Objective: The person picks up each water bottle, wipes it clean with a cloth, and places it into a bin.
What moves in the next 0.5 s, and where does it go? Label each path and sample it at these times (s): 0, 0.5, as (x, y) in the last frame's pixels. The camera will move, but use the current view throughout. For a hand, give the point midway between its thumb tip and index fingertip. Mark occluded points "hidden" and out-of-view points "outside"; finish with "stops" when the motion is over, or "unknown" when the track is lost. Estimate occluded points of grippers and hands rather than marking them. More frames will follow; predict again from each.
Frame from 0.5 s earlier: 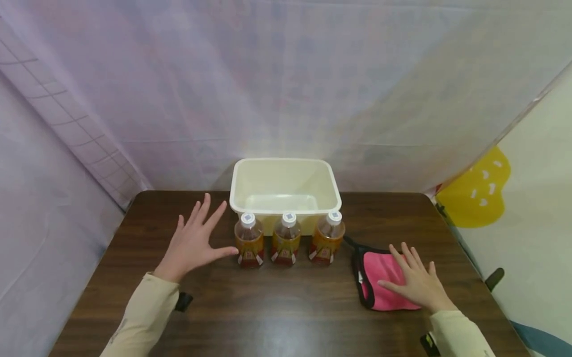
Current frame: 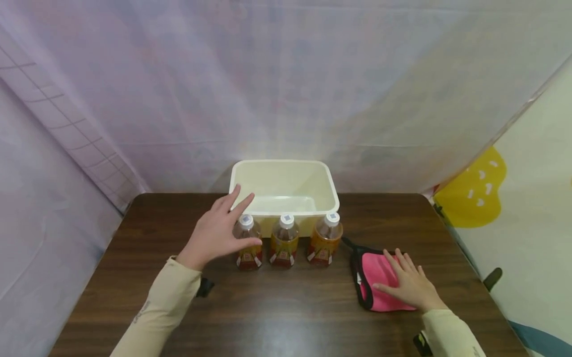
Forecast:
left hand: (265, 217) (290, 213)

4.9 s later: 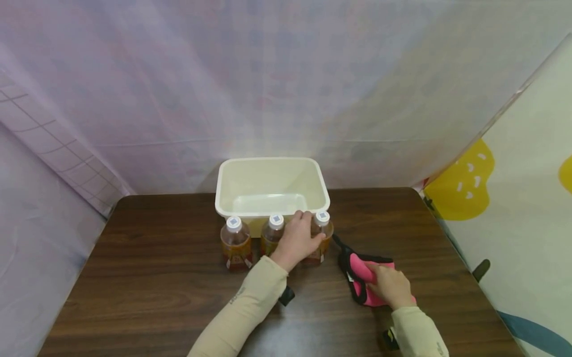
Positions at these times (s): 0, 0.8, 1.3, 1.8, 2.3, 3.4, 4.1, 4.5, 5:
pink cloth with black trim: (367, 277) (366, 277) (365, 265) (360, 249) (348, 240) (341, 235) (340, 239) (335, 254) (336, 251)
right hand: (372, 271) (376, 273) (374, 261) (366, 248) (355, 237) (344, 233) (345, 240) (341, 251) (341, 248)

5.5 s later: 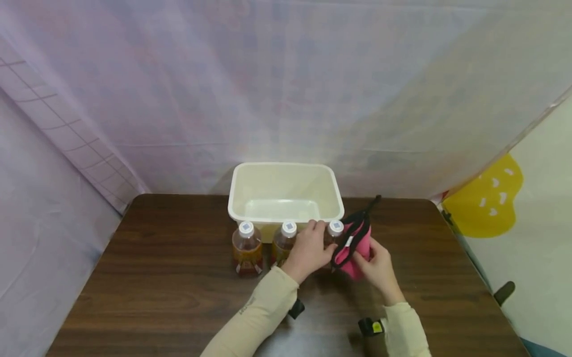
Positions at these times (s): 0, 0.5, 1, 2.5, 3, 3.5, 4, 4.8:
bottle of amber drink with white cap: (332, 243) (332, 243) (332, 246) (332, 244) (332, 245) (332, 245) (335, 248) (336, 258)
pink cloth with black trim: (353, 245) (352, 246) (349, 260) (351, 247) (346, 266) (345, 269) (354, 268) (362, 259)
left hand: (338, 233) (338, 233) (339, 233) (338, 234) (339, 234) (340, 236) (345, 234) (345, 243)
right hand: (360, 247) (360, 248) (354, 259) (358, 248) (352, 262) (351, 264) (363, 265) (369, 258)

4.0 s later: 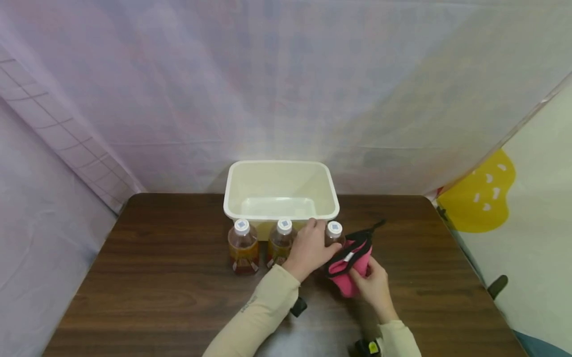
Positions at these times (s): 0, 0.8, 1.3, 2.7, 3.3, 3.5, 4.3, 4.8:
pink cloth with black trim: (349, 265) (357, 255) (354, 252) (348, 274) (355, 255) (354, 252) (348, 275) (352, 266)
right hand: (358, 262) (365, 254) (362, 252) (355, 271) (362, 255) (361, 253) (355, 273) (358, 266)

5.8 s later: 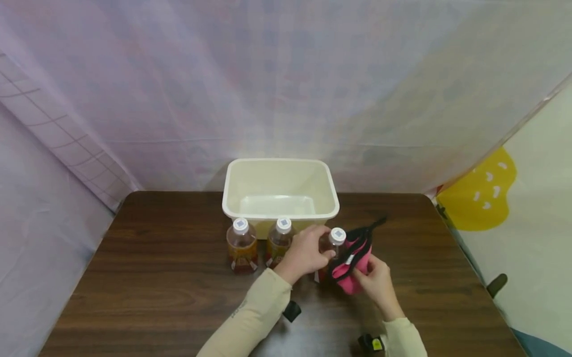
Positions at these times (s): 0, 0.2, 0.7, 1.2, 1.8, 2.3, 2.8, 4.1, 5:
pink cloth with black trim: (353, 261) (348, 270) (346, 276) (356, 268) (360, 255) (355, 253) (355, 257) (354, 258) (351, 268)

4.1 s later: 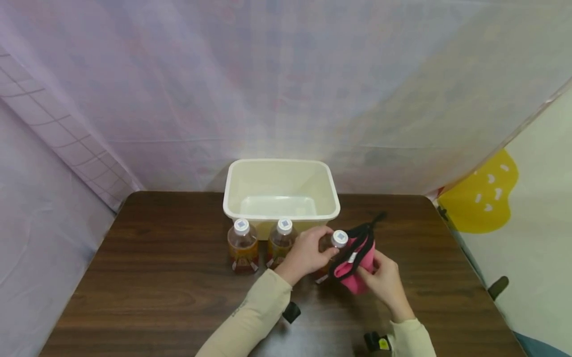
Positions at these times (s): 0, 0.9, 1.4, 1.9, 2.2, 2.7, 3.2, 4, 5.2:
pink cloth with black trim: (355, 260) (352, 270) (351, 272) (354, 255) (355, 257) (348, 275) (349, 275) (360, 262) (351, 267)
right hand: (364, 260) (360, 269) (357, 268) (363, 255) (363, 259) (357, 272) (357, 272) (369, 262) (362, 268)

